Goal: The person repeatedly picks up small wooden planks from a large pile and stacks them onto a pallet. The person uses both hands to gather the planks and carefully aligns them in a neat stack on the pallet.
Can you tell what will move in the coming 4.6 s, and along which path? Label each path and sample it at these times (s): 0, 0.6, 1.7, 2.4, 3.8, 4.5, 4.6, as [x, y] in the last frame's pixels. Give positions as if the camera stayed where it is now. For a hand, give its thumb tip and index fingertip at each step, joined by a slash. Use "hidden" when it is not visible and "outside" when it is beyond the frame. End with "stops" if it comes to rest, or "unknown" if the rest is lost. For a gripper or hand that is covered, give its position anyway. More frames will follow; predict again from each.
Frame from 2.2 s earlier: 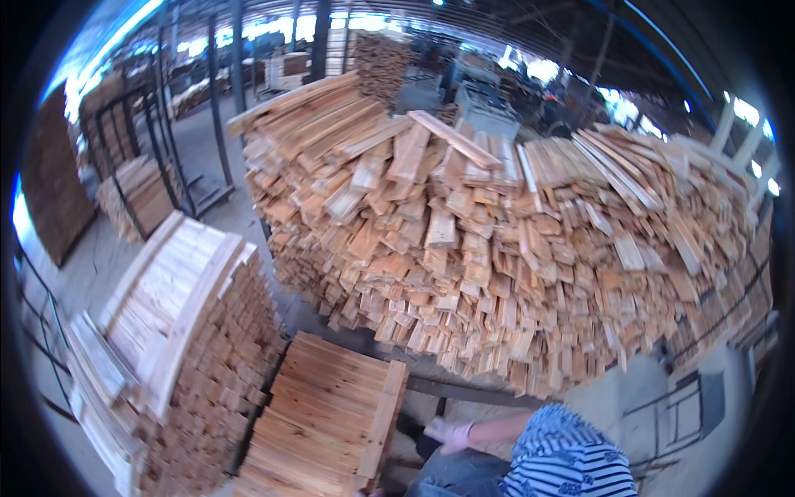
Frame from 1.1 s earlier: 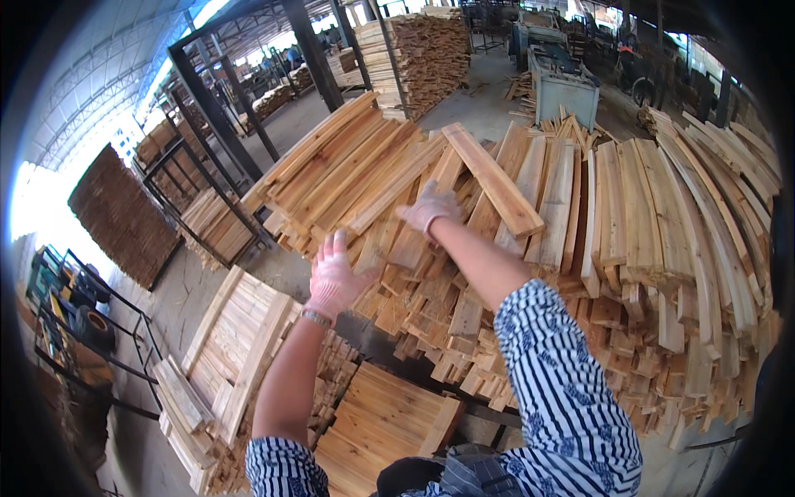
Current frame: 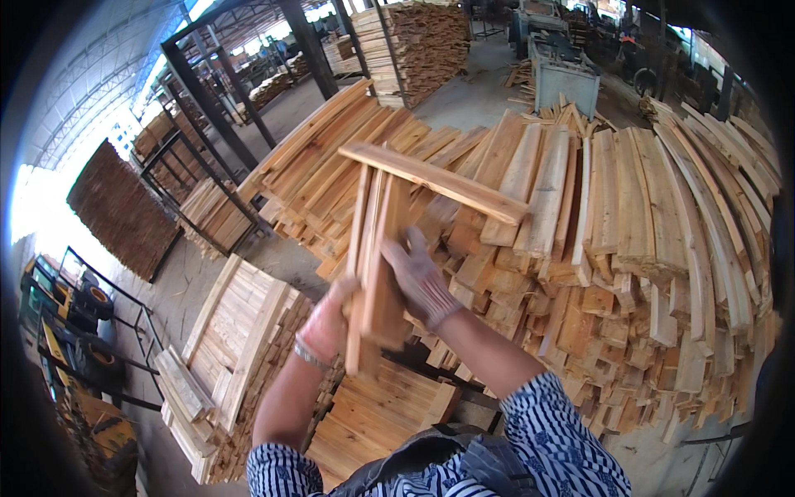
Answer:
small bundle of short wooden planks: [365, 261] [368, 279] [224, 466] [290, 470] [298, 455] [313, 448] [312, 453]
small bundle of short wooden planks: [390, 261] [407, 288] [257, 463] [317, 456] [354, 397] [350, 382] [350, 382]
narrow tan wooden plank: [435, 181] [414, 147] [363, 243] hidden hidden hidden hidden
left hand: [355, 279]/[382, 280] [392, 297]/[377, 273] [307, 476]/[298, 460] [334, 467]/[323, 459] [310, 461]/[307, 454] [325, 467]/[303, 460] [340, 469]/[316, 465]
right hand: [383, 239]/[403, 230] [412, 249]/[380, 262] [304, 480]/[292, 455] [337, 462]/[324, 448] [365, 392]/[350, 388] [350, 434]/[343, 426] [380, 456]/[369, 444]

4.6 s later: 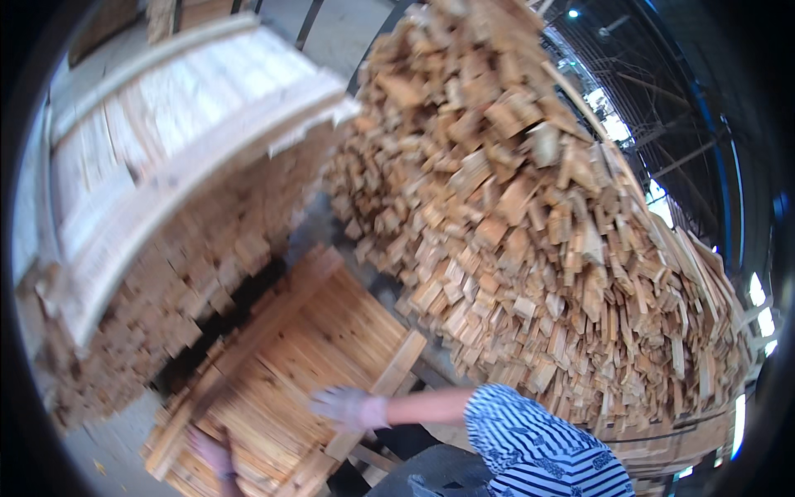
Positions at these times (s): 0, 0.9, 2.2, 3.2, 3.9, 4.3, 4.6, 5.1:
narrow tan wooden plank: hidden [629, 136] [554, 43] [586, 80] [584, 87] [576, 87] [585, 103] [584, 105]
pale wooden plank: hidden outside outside [532, 38] [512, 72] [521, 66] [530, 80] [532, 77]
pair of reddish wooden planks: hidden hidden [551, 21] [551, 21] [551, 21] [513, 20] [555, 48] [567, 51]
left hand: [222, 432]/[186, 423] [332, 365]/[309, 356] outside [549, 16]/outside [553, 47]/[526, 27] [505, 16]/[472, 13] [553, 57]/[517, 48] [574, 56]/[536, 54]
right hand: [334, 425]/[311, 404] [589, 154]/[585, 132] [523, 45]/[517, 51] [553, 73]/[537, 96] [556, 76]/[534, 96] [547, 78]/[528, 97] [554, 87]/[528, 111] [552, 89]/[527, 112]

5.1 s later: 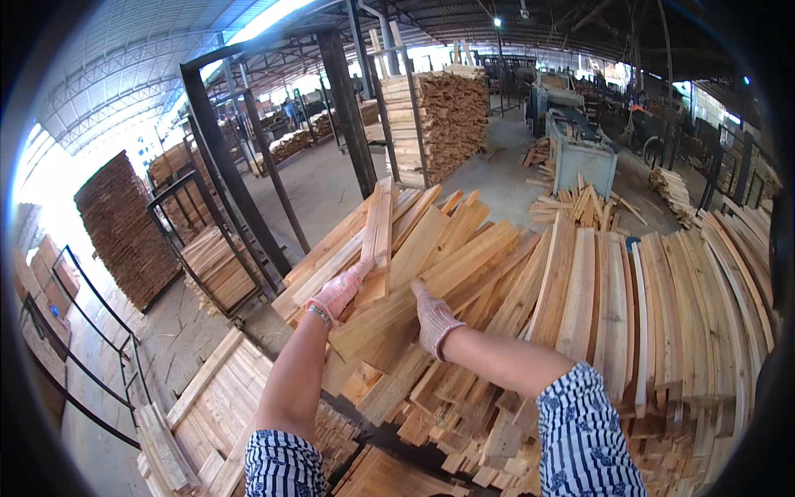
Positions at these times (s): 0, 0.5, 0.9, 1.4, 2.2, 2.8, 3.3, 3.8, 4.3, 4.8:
narrow tan wooden plank: [425, 292] [421, 310] [411, 370] [414, 420] outside outside outside outside outside outside
pale wooden plank: [404, 267] [366, 361] [377, 390] [397, 421] outside outside outside outside outside outside
pair of reddish wooden planks: [378, 242] [391, 275] [373, 341] [362, 440] outside outside outside outside outside outside
left hand: [375, 253]/[370, 266] [363, 286]/[373, 286] [353, 368]/[374, 361] [372, 454]/[361, 427] outside outside outside outside outside outside
right hand: [411, 281]/[427, 300] [415, 303]/[406, 313] [410, 372]/[388, 373] [416, 467]/[417, 436] outside outside outside outside outside outside/[400, 490]

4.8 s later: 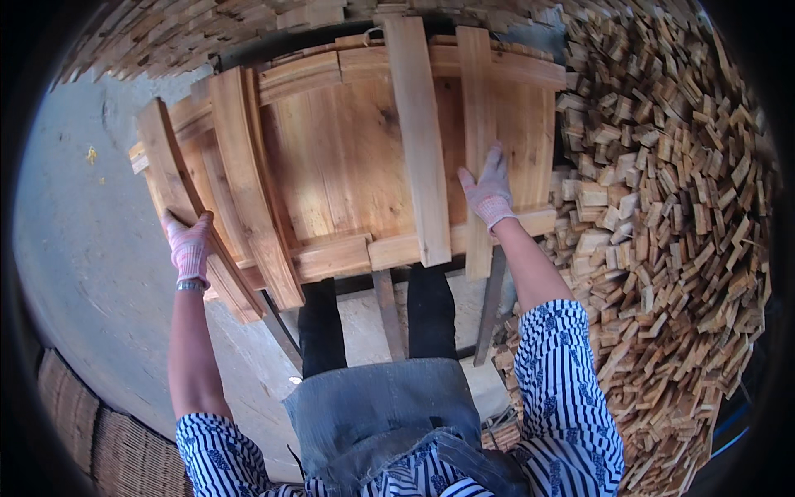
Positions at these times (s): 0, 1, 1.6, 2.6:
narrow tan wooden plank: [481, 152] [477, 150] [477, 150] [243, 201]
pale wooden plank: [420, 139] [283, 183] [221, 206] [221, 208]
pair of reddish wooden planks: [221, 201] [233, 196] [183, 221] [186, 223]
left hand: [210, 212]/[171, 210] [224, 218]/[203, 202] [177, 235]/[163, 224] [175, 232]/[173, 224]
right hand: [462, 170]/[504, 142] [269, 199]/[304, 169] [207, 233]/[239, 194] [233, 241]/[281, 192]

